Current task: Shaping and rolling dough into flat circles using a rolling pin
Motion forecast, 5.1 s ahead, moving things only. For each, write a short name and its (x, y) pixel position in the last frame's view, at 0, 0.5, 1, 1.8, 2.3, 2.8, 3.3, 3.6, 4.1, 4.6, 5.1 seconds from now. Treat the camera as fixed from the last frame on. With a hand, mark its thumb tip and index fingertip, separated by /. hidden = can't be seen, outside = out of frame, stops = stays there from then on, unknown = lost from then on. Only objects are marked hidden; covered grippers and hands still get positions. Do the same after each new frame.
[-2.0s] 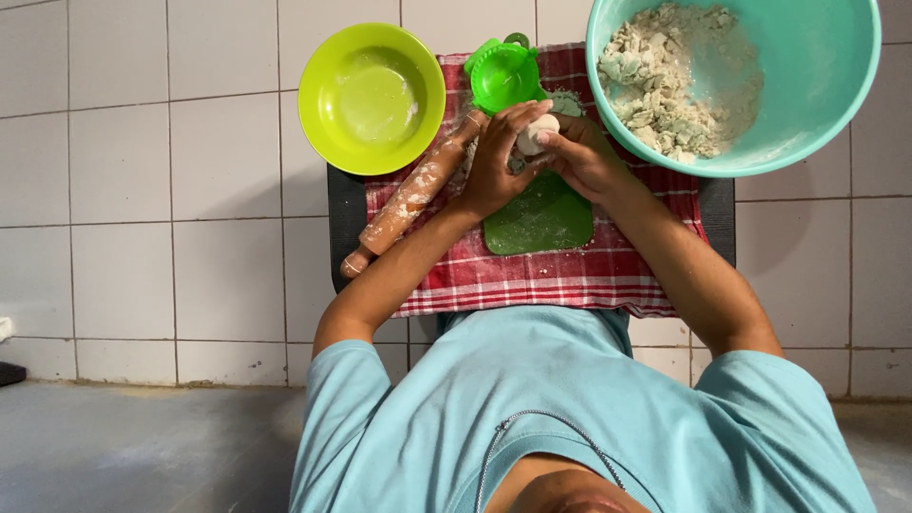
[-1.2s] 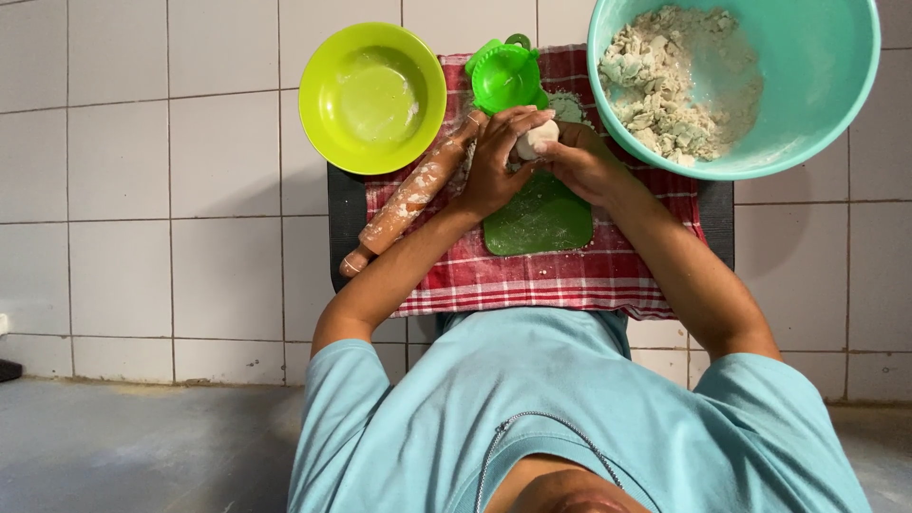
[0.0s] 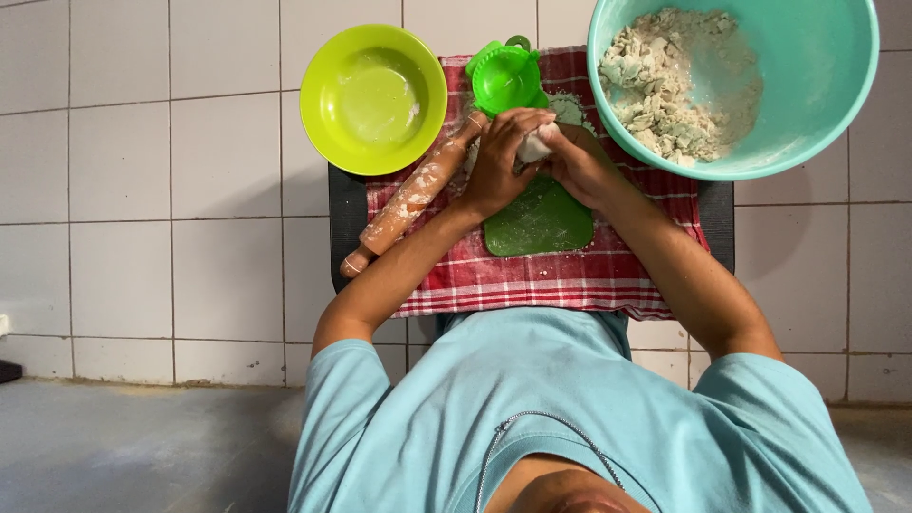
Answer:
small piece of white dough: (536, 144) (534, 138) (530, 137) (533, 147) (539, 137) (529, 143) (527, 149) (530, 148) (534, 197) (536, 186) (533, 189)
left hand: (541, 157)/(549, 116) (543, 149)/(542, 109) (508, 137)/(499, 102) (492, 132)/(492, 112) (490, 132)/(496, 112) (492, 131)/(497, 110) (498, 128)/(504, 107) stops
right hand: (539, 128)/(524, 135) (548, 126)/(529, 132) (530, 149)/(525, 132) (525, 164)/(538, 133) (557, 128)/(551, 122) (554, 138)/(541, 117) (535, 186)/(518, 158) (534, 167)/(537, 125) (532, 219)/(521, 183) (533, 202)/(531, 167) (527, 245)/(527, 187)

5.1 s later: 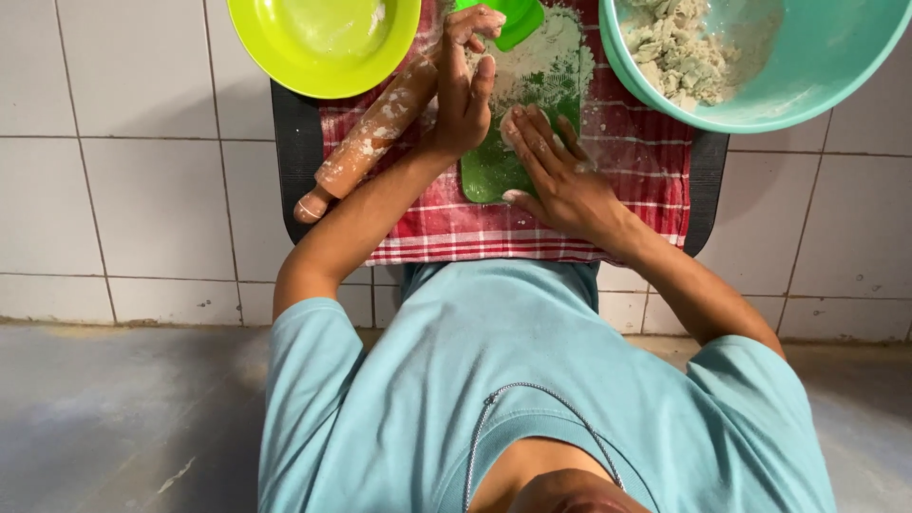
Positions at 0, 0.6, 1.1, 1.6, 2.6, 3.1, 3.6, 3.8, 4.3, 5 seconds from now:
small piece of white dough: (516, 131) (523, 138) (521, 144) (521, 144) (523, 143) (525, 143) (525, 146) (525, 147) (529, 142) (532, 141)
wooden rolling pin: (379, 128) (387, 126) (398, 121) (509, 162) (515, 144) (517, 158) (512, 159) (512, 158) (517, 150) (519, 149)
left hand: (485, 58)/(495, 21) (427, 129)/(404, 82) (382, 180)/(361, 134) (471, 192)/(492, 147) (501, 169)/(493, 128) (509, 189)/(494, 144) (513, 194)/(504, 126) (511, 195)/(503, 109) (523, 191)/(514, 125) (521, 190)/(503, 121)
right hand: (504, 196)/(508, 128) (532, 155)/(516, 120) (535, 153)/(533, 97) (545, 194)/(546, 155) (542, 175)/(541, 125) (544, 195)/(549, 133) (538, 197)/(538, 131) (545, 191)/(539, 131) (538, 190)/(548, 138) (535, 186)/(557, 128)

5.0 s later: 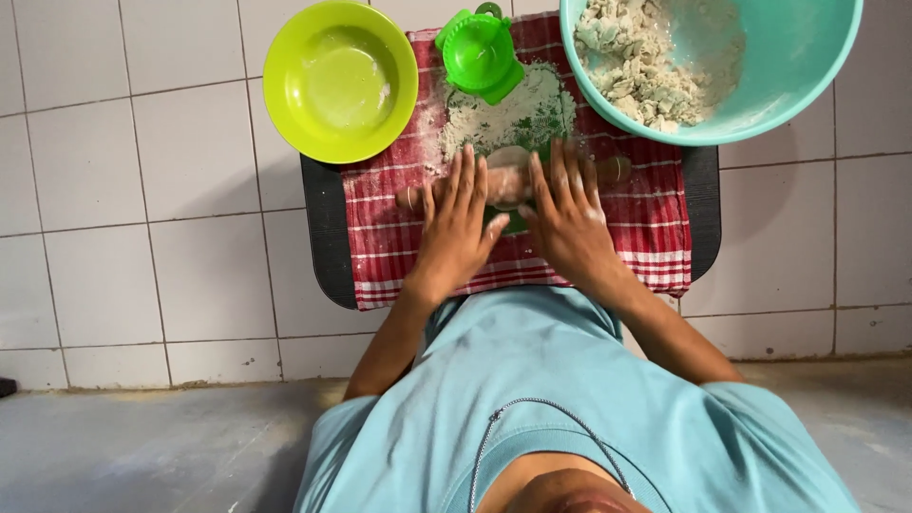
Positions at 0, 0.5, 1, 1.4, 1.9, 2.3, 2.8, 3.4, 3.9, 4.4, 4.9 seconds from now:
small piece of white dough: (509, 170) (508, 172) (506, 171) (507, 186) (505, 174) (507, 178) (505, 173) (506, 181) (503, 178) (502, 176) (501, 188)
wooden rolling pin: (513, 184) (513, 195) (511, 192) (510, 171) (511, 210) (510, 181) (510, 206) (508, 186) (503, 193) (506, 213) (449, 182)
left hand: (509, 214)/(484, 157) (502, 237)/(481, 180) (509, 235)/(482, 175) (503, 184)/(476, 124) (501, 268)/(488, 211) (510, 203)/(479, 140) (506, 268)/(487, 203) (503, 216)/(485, 155) (501, 226)/(487, 168) (488, 243)/(484, 192) (443, 213)/(427, 171)
right hand: (520, 209)/(530, 156) (524, 233)/(532, 178) (538, 240)/(529, 177) (529, 185)/(521, 127) (552, 258)/(528, 214) (533, 204)/(524, 146) (554, 238)/(532, 205) (529, 202)/(528, 158) (520, 217)/(512, 166) (533, 237)/(523, 193) (524, 161)/(535, 122)

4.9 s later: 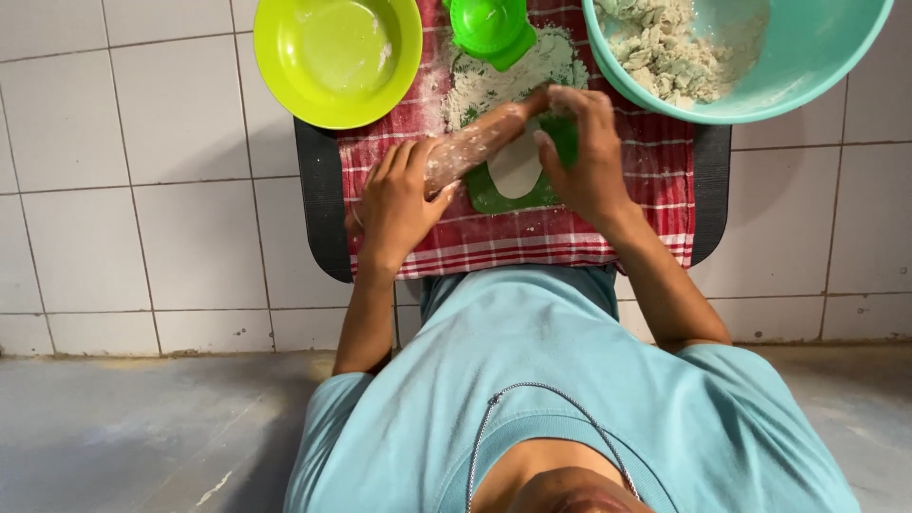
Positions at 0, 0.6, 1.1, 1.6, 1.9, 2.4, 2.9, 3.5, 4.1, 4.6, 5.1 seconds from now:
small piece of white dough: (514, 161) (507, 162) (511, 161) (533, 136) (518, 135) (525, 140) (530, 143) stops
wooden rolling pin: (459, 152) (443, 134) (432, 131) (437, 129) (434, 128) (515, 170) (534, 156) (533, 178) (530, 182) (534, 151) (534, 163)
left hand: (451, 186)/(437, 140) (443, 180)/(414, 141) (435, 178)/(402, 141) (438, 177)/(405, 137) (438, 176)/(403, 137) (490, 196)/(506, 149) (511, 182)/(506, 126) (497, 190)/(498, 161) (495, 191)/(497, 166) (497, 120)/(496, 92) (503, 132)/(484, 77)
right hand: (541, 133)/(557, 90) (510, 165)/(510, 125) (529, 159)/(529, 132) (551, 144)/(555, 105) (543, 168)/(545, 132) (545, 201)/(546, 148) (555, 183)/(563, 129) (566, 198)/(565, 163) (564, 209)/(566, 168) (573, 146)/(567, 125) (575, 169)/(565, 138)

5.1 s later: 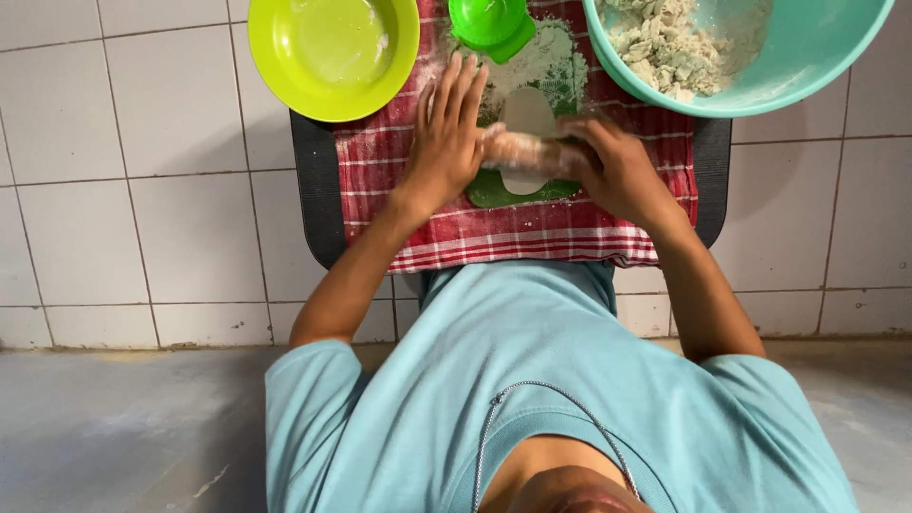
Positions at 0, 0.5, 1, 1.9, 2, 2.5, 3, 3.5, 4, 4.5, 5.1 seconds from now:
small piece of white dough: (527, 138) (523, 140) (523, 140) (519, 145) (515, 144) (511, 168) (510, 147) (514, 147) (509, 146) (511, 143) (510, 151)
wooden rolling pin: (532, 154) (525, 193) (439, 160) (419, 168) (419, 168) (419, 168) (419, 168) (419, 168) (423, 161) (508, 144) (507, 127)
left hand: (501, 123)/(481, 66) (485, 218)/(472, 171) (442, 207)/(415, 170) (480, 158)/(459, 109) (506, 165)/(495, 102) (486, 150)/(508, 139) (483, 144)/(478, 128) (481, 149)/(473, 134) (434, 188)/(414, 149) (509, 170)/(514, 114) (482, 131)/(486, 80)
right hand: (573, 160)/(563, 129) (559, 224)/(553, 183) (526, 162)/(545, 107) (538, 131)/(552, 93) (532, 134)/(545, 98) (519, 177)/(516, 142) (534, 136)/(534, 127) (539, 125)/(536, 104) (560, 136)/(566, 104) (552, 167)/(554, 117) (540, 107)/(549, 96)

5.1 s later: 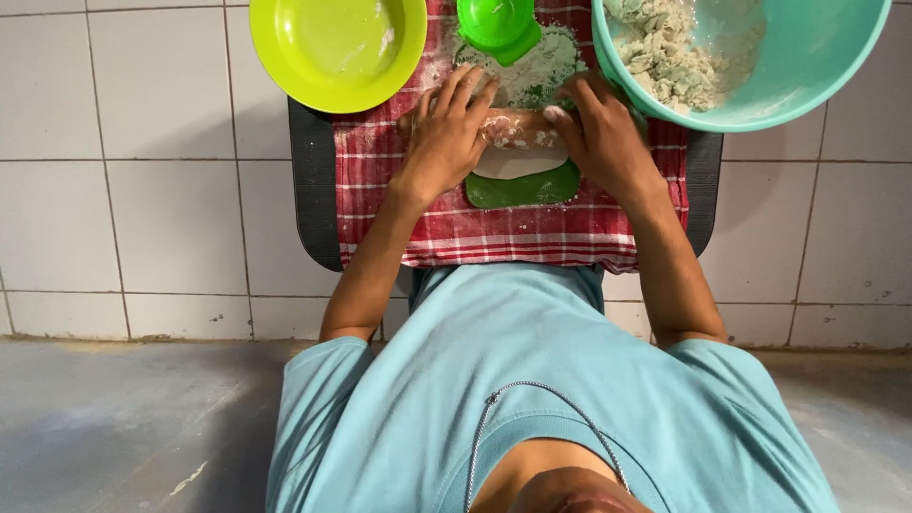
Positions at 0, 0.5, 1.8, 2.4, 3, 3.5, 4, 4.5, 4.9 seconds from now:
wooden rolling pin: (519, 128) (522, 147) (526, 151) (529, 152) (529, 192) (532, 184) (536, 155) (535, 152) (532, 168)
left hand: (489, 132)/(496, 81) (491, 154)/(483, 102) (499, 149)/(488, 89) (515, 151)/(486, 83) (508, 233)/(488, 175) (518, 215)/(487, 150) (518, 155)/(498, 80) (519, 147)/(496, 81) (484, 178)/(488, 128)
right hand: (552, 110)/(561, 100) (549, 137)/(550, 110) (537, 149)/(541, 99) (533, 146)/(541, 87) (558, 210)/(545, 168) (536, 202)/(550, 149) (537, 145)/(545, 88) (532, 145)/(536, 96) (573, 171)/(558, 139)

